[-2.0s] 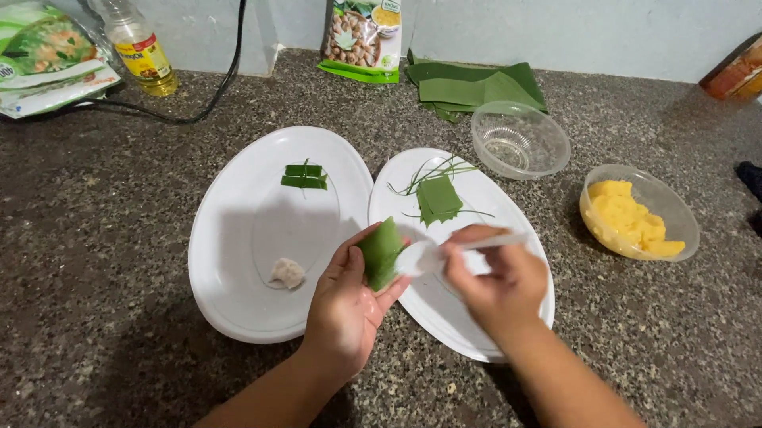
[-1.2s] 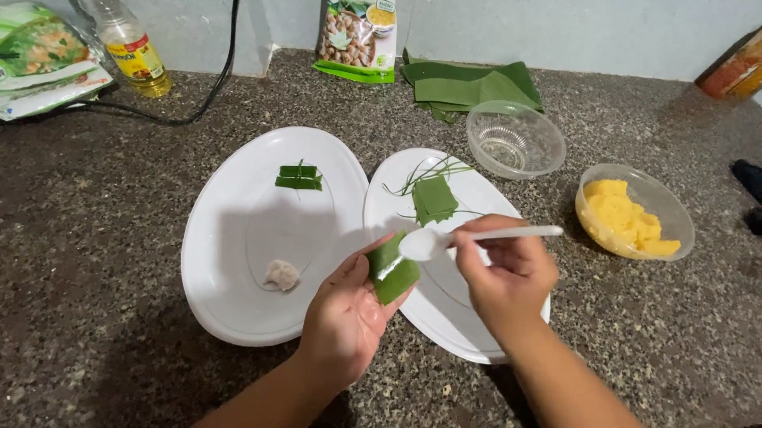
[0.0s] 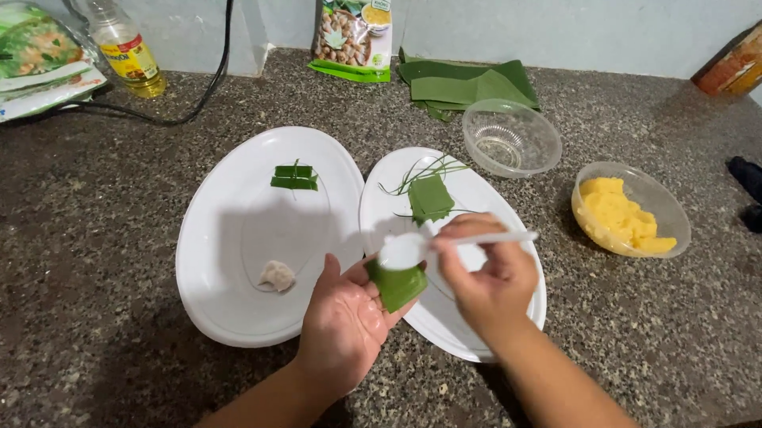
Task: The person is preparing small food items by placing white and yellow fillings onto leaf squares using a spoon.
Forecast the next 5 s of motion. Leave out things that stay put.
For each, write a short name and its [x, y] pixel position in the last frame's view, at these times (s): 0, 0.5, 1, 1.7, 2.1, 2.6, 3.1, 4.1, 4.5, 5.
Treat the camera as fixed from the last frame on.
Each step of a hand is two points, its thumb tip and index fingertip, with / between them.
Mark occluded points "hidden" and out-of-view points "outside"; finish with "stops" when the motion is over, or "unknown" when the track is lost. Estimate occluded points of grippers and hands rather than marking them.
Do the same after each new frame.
small banana leaf square: [399, 284] [399, 286] [400, 284] [392, 277] [391, 277] [392, 281] [394, 279] [380, 275] stops
white plastic spoon: [455, 241] [467, 230] [478, 226] [491, 225] [491, 228] [482, 237] [485, 223] [456, 245] [458, 242] [482, 240]
left hand: [328, 253]/[401, 243] [368, 265]/[396, 255] [371, 269]/[398, 249] [362, 264]/[392, 246] [365, 263]/[385, 239] [365, 265]/[389, 242] [366, 266]/[389, 242] [355, 261]/[377, 241] [354, 261]/[373, 240] [348, 259]/[370, 242]
right hand: [440, 245]/[441, 239] [450, 234]/[463, 223] [465, 223]/[474, 218] [478, 219]/[491, 218] [478, 223]/[487, 217] [463, 234]/[476, 229] [472, 220]/[483, 212] [441, 245]/[449, 237] [443, 242]/[448, 239] [465, 236]/[472, 236]

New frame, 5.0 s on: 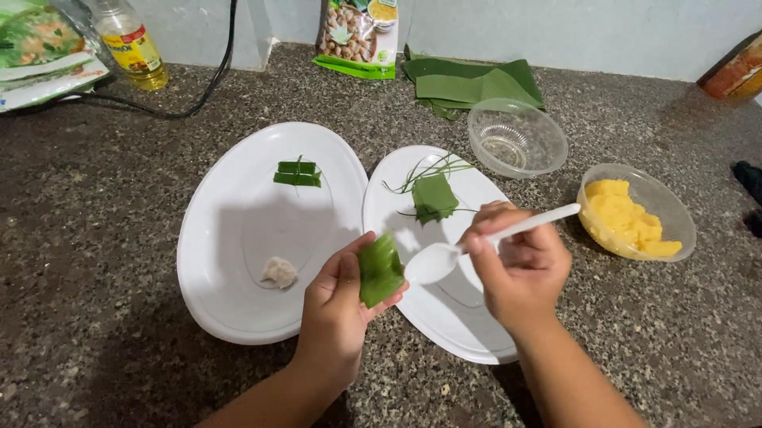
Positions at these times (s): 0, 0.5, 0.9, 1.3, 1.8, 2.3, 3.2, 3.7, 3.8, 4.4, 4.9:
small banana leaf square: [380, 270] [379, 273] [392, 283] [391, 284] [398, 295] [398, 285] [414, 314] [409, 314] [409, 288] [407, 262] [397, 270]
white plastic spoon: [487, 239] [464, 255] [472, 232] [473, 233] [464, 233] [500, 224] [461, 291] [444, 296] [450, 284] [451, 259] [485, 226]
left hand: [350, 257]/[372, 240] [355, 261]/[373, 237] [369, 267]/[388, 242] [370, 270]/[382, 238] [375, 270]/[391, 243] [373, 268]/[390, 242] [402, 282]/[415, 263] [391, 275]/[419, 273] [372, 261]/[412, 260] [383, 273]/[402, 239] [371, 272]/[389, 237]
right hand: [469, 235]/[477, 235] [442, 258]/[448, 253] [459, 230]/[471, 219] [460, 233]/[472, 224] [452, 231]/[467, 215] [485, 223]/[506, 212] [448, 295]/[435, 295] [434, 303]/[448, 309] [438, 285]/[438, 294] [434, 258]/[437, 270] [479, 224]/[480, 216]

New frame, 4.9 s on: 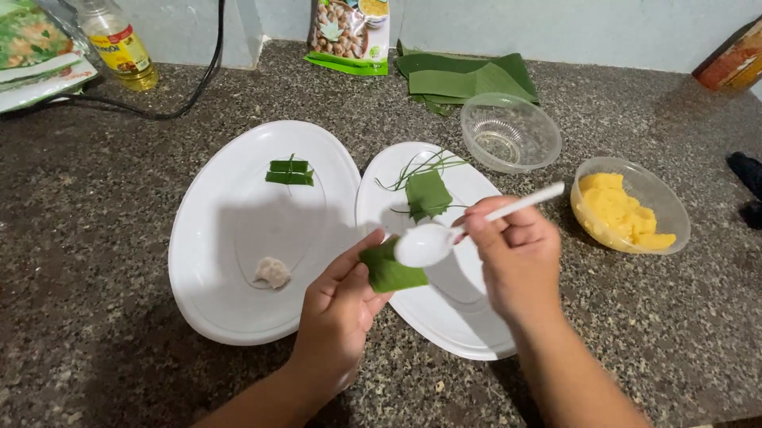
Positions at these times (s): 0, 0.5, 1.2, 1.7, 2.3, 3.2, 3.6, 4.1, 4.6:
small banana leaf square: [389, 267] [386, 262] [383, 261] [378, 262] [390, 268] [427, 289] [420, 259] [387, 256] [388, 254]
white plastic spoon: [476, 222] [482, 219] [489, 217] [471, 231] [492, 236] [463, 276] [461, 255] [423, 270] [423, 269]
left hand: [364, 270]/[381, 235] [356, 267]/[371, 231] [350, 264]/[364, 230] [351, 264]/[366, 229] [358, 275]/[375, 236] [397, 285]/[413, 257] [418, 298]/[424, 284] [364, 265]/[380, 224] [370, 269]/[375, 226]
right hand: [471, 221]/[471, 212] [474, 215]/[487, 210] [479, 209]/[500, 207] [456, 227]/[471, 222] [475, 234]/[486, 228] [447, 274]/[442, 278] [444, 253]/[437, 254] [411, 256]/[408, 266] [414, 253]/[416, 257]

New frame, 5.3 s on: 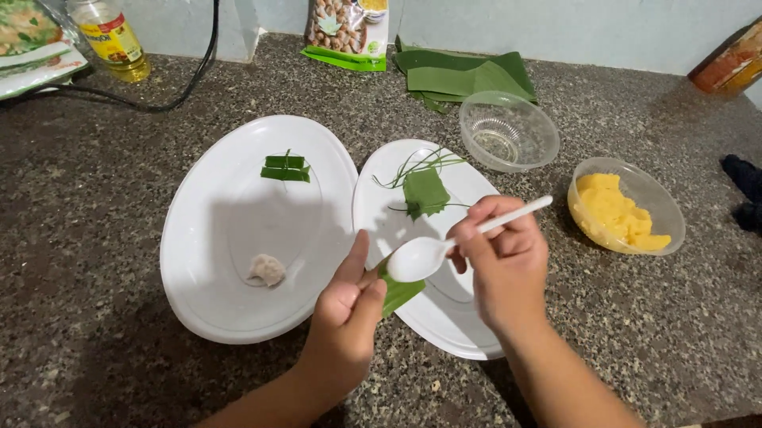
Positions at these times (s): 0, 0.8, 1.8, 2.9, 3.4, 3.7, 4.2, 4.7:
small banana leaf square: [400, 291] [407, 292] [417, 296] [435, 270] stops
white plastic spoon: [466, 237] [475, 232] [460, 277] [434, 249] [276, 297] [282, 291] stops
large white oval plate: [260, 228] [260, 228] [260, 228] [260, 228] [251, 224] [229, 228] [230, 229] [236, 226]
left hand: [379, 285]/[362, 238] [383, 291]/[368, 232] [395, 294]/[394, 245] [238, 264]/[255, 245] [218, 288]/[234, 278] [222, 299]/[234, 295] [233, 297]/[234, 294] [231, 301]/[236, 297]
right hand: [460, 226]/[470, 220] [460, 226]/[482, 222] [441, 273]/[438, 278] [428, 257]/[416, 248] [280, 293]/[249, 277] [283, 289]/[260, 279] [263, 284]/[253, 285] [266, 289]/[256, 291]

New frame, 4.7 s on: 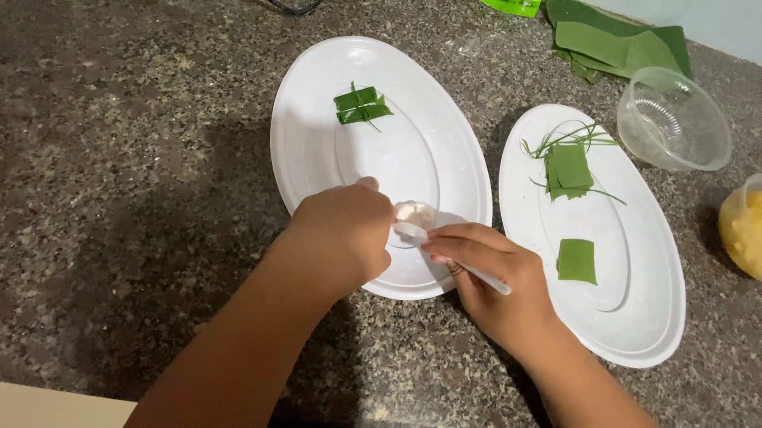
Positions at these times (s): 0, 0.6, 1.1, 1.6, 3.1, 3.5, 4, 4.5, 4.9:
white plastic spoon: [452, 256] [471, 236] [517, 212] [466, 266] [584, 277] stops
tiny piece of white dough: hidden hidden [416, 220] [429, 146] hidden hidden hidden hidden hidden
left hand: [369, 247]/[368, 244] [373, 251]/[373, 242] [423, 241]/[435, 212] [422, 137]/[440, 135] [554, 235]/[549, 229] [579, 257]/[568, 221] [577, 250]/[572, 225] [569, 221]/[585, 202] [548, 216]/[682, 254]
right hand: [434, 247]/[423, 248] [448, 236]/[444, 229] [500, 209]/[486, 204] [430, 260]/[422, 236] [726, 257]/[711, 241] [714, 259]/[694, 239] [716, 273]/[691, 246] [615, 276]/[631, 221] [637, 307]/[582, 228]

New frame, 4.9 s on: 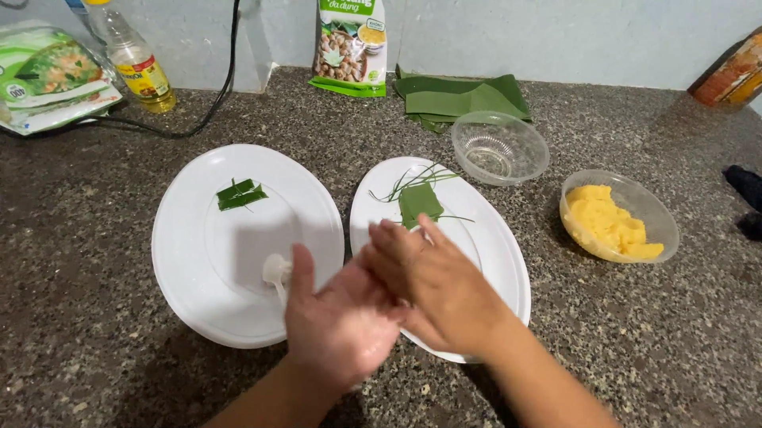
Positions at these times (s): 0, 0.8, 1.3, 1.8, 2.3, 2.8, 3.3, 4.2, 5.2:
tiny piece of white dough: hidden hidden hidden hidden hidden [344, 294] [362, 306] [434, 271] [432, 274]
left hand: [299, 249]/[395, 256] [243, 237]/[355, 207] [273, 242]/[373, 220] [283, 242]/[386, 221] [258, 234]/[351, 201] [290, 237]/[368, 216] [315, 246]/[392, 230] [299, 239]/[360, 233] [119, 216]/[178, 186]
right hand: [386, 305]/[363, 252] [375, 363]/[340, 288] [356, 391]/[319, 308] [367, 330]/[339, 266] [360, 370]/[322, 302] [383, 318]/[356, 302] [369, 313]/[362, 300] [440, 275]/[437, 274] [409, 277]/[403, 274]

